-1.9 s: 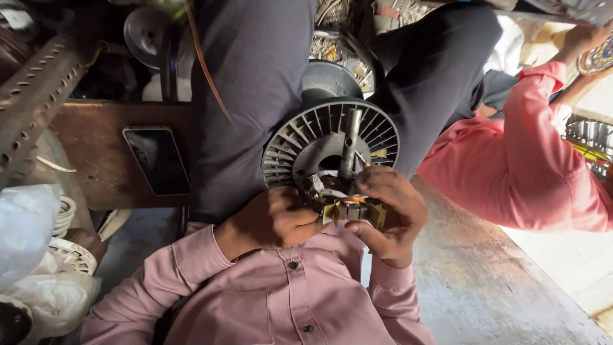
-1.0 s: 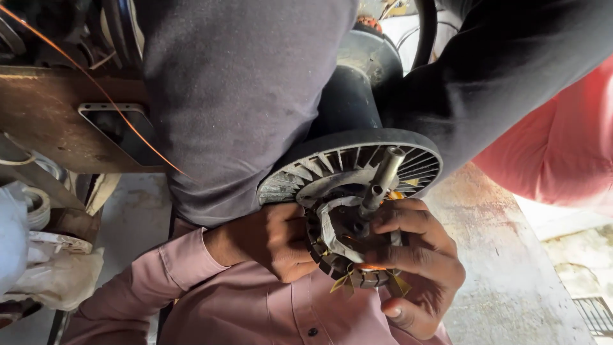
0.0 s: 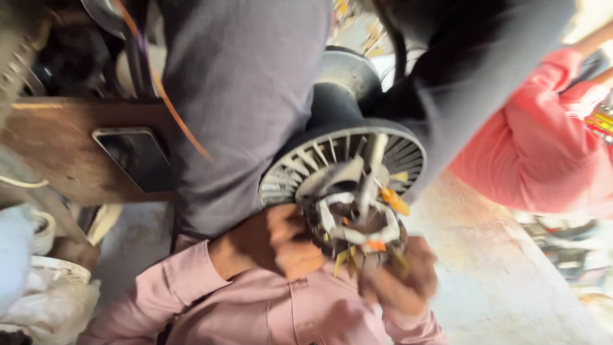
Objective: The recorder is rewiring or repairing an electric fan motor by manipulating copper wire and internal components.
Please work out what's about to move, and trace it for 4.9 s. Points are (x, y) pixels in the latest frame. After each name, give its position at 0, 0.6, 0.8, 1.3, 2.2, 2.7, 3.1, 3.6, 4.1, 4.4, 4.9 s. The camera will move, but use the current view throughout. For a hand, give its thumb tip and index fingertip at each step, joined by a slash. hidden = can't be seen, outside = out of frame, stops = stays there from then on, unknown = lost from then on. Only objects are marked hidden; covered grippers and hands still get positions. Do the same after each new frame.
fan motor stator with metal shaft: (356, 230) (344, 136) (341, 141) (341, 141) (362, 232) (375, 318) (379, 323) (383, 339) stops
thin copper wire: (168, 101) (250, 152) (282, 173) (375, 232) hidden hidden hidden (394, 245) (281, 279) (241, 270) (245, 271)
left hand: (309, 262)/(297, 259) (374, 284)/(367, 284) (386, 256)/(379, 245) (413, 249)/(392, 245) (330, 328)/(335, 321) (365, 243)/(359, 235) (372, 247)/(370, 236) (430, 294)/(406, 301) (406, 342)/(404, 329) (344, 309)/(374, 297) (339, 303)/(363, 300)
right hand: (356, 265)/(381, 260) (346, 274)/(375, 278) (381, 289)/(400, 296) (372, 229)/(364, 209) (361, 287)/(363, 306) (402, 315)/(416, 324) (363, 305)/(407, 323) (379, 218)/(373, 207) (391, 230)/(392, 228) stops

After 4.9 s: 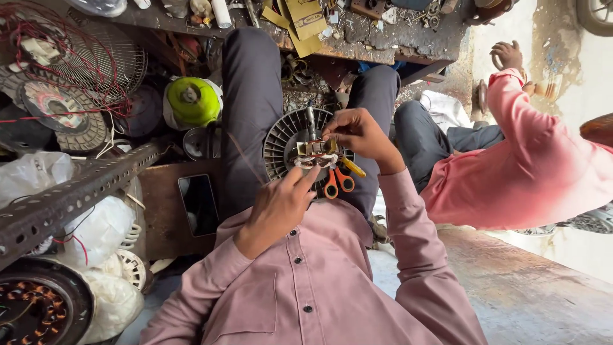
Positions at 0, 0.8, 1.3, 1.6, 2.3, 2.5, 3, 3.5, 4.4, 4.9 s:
thin copper wire: (244, 158) (284, 134) (308, 119) (247, 108) (280, 113) (288, 114) (309, 117) (245, 130) (245, 124) (245, 122)
left hand: (316, 196)/(319, 169) (295, 127)/(291, 120) (308, 115)/(296, 112) (331, 167)/(324, 159) (292, 156)/(283, 163) (300, 133)/(294, 130) (314, 106)/(303, 110) (313, 193)/(315, 186) (314, 93)/(306, 95) (327, 178)/(330, 166)
right hand: (328, 137)/(326, 134) (325, 159)/(334, 154) (303, 134)/(301, 132) (325, 136)/(325, 134) (312, 182)/(311, 165) (308, 184)/(309, 162) (310, 132)/(307, 127) (329, 146)/(328, 143) (303, 133)/(307, 127) (323, 138)/(319, 134)

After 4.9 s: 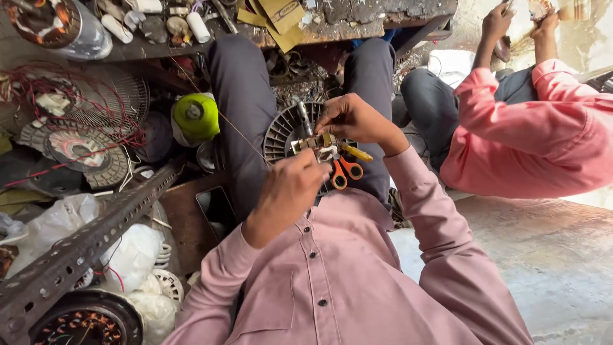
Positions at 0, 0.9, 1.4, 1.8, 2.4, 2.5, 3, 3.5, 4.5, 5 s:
thin copper wire: (239, 132) hidden hidden (236, 162) (237, 141) (237, 137) (238, 118) hidden hidden (215, 136)
left hand: (329, 175)/(330, 162) (291, 112)/(280, 116) (323, 119)/(310, 125) (308, 191)/(314, 175) (291, 102)/(285, 101) (299, 88)/(290, 92) (337, 176)/(335, 156) (288, 171)/(286, 174) (324, 170)/(325, 156) (289, 161)/(281, 166)
right hand: (322, 133)/(317, 129) (323, 165)/(332, 162) (321, 119)/(321, 117) (333, 130)/(331, 129) (334, 142)/(346, 147) (315, 117)/(321, 112) (325, 136)/(323, 129) (318, 175)/(311, 164) (321, 130)/(320, 128) (318, 172)/(309, 160)

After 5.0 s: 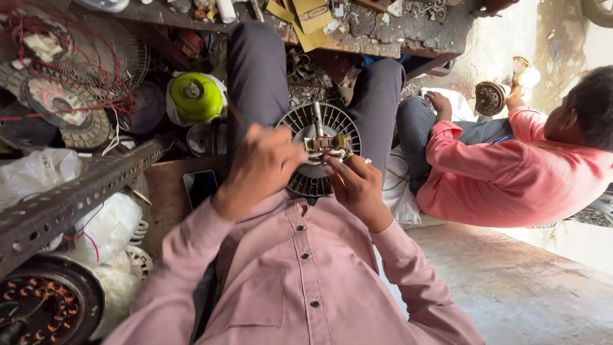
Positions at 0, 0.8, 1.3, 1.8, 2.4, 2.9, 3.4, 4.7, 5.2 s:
fan motor stator with metal shaft: (326, 147) (345, 144) (330, 142) (328, 148) (327, 151) (323, 152) (321, 153) (345, 152) (344, 144)
thin copper wire: (235, 113) (246, 126) (253, 132) (263, 94) (265, 92) (269, 85) (267, 83) (263, 100) (298, 107)
left hand: (305, 154)/(296, 158) (348, 134)/(339, 137) (321, 187)/(325, 180) (324, 189)/(324, 186) (324, 182)/(320, 182) (324, 181)/(318, 180) (326, 183)/(328, 180) (328, 190)/(324, 188) (320, 101)/(315, 101)
right hand: (328, 171)/(324, 157) (337, 122)/(337, 120) (351, 149)/(353, 135) (336, 157)/(343, 146) (330, 153)/(343, 141) (326, 153)/(339, 135) (339, 151)/(345, 140) (347, 175)/(345, 162) (347, 166)/(351, 155)

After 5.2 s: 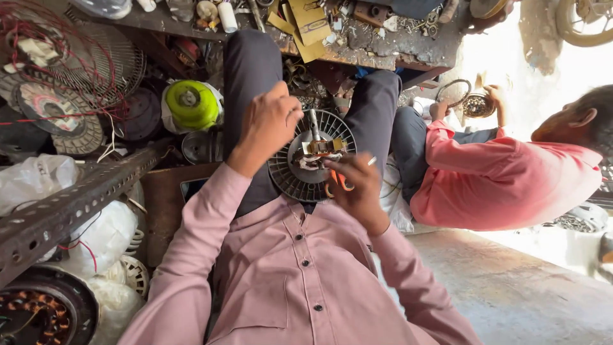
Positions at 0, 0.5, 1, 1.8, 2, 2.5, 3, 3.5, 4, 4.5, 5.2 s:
fan motor stator with metal shaft: (322, 151) (323, 154) (323, 154) (323, 154) (323, 154) (315, 155) (316, 164) (316, 164) (316, 164) (317, 151) (315, 154)
thin copper wire: (280, 117) (312, 124) (241, 146) hidden hidden hidden hidden (307, 128) (271, 126) (228, 124) (238, 116)
left hand: (301, 111)/(297, 110) (311, 102)/(303, 105) (311, 198)/(314, 185) (319, 98)/(310, 98) (331, 150)/(320, 151) (299, 172)/(294, 173) (311, 119)/(305, 116) (312, 100)/(301, 103) (334, 127)/(322, 132) (304, 200)/(303, 191) (307, 121)/(300, 114)
right hand: (329, 174)/(333, 163) (322, 131)/(319, 128) (336, 150)/(336, 142) (313, 129)/(311, 124) (327, 132)/(324, 129) (319, 179)/(316, 163) (312, 139)/(311, 134) (314, 133)/(311, 131) (323, 133)/(319, 129) (323, 180)/(320, 175) (328, 118)/(341, 124)

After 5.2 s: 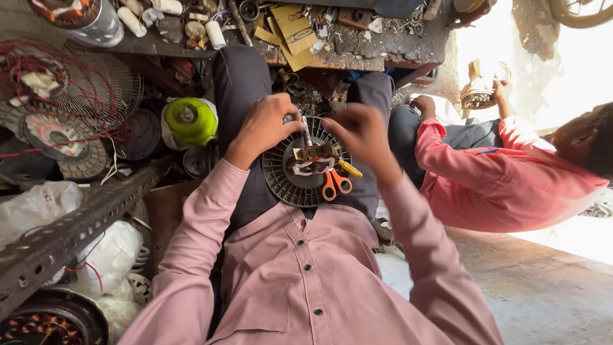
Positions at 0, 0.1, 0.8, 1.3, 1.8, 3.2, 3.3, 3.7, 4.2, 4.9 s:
thin copper wire: (238, 128) (239, 127) (248, 120) (276, 121) (304, 122) hidden hidden (307, 133) (317, 134) (300, 144)
left hand: (304, 127)/(296, 121) (303, 119)/(295, 113) (325, 182)/(322, 179) (295, 150)/(290, 150) (308, 94)/(303, 91) (284, 134)/(279, 131) (280, 138)/(273, 137) (300, 125)/(293, 124) (297, 132)/(294, 134) (306, 132)/(296, 126)
right hand: (323, 123)/(337, 128) (308, 123)/(315, 124) (325, 146)/(323, 145) (315, 182)/(313, 163) (302, 139)/(300, 136) (313, 178)/(313, 163) (314, 176)/(314, 162) (321, 167)/(322, 164) (318, 164)/(318, 161) (312, 164)/(316, 167)

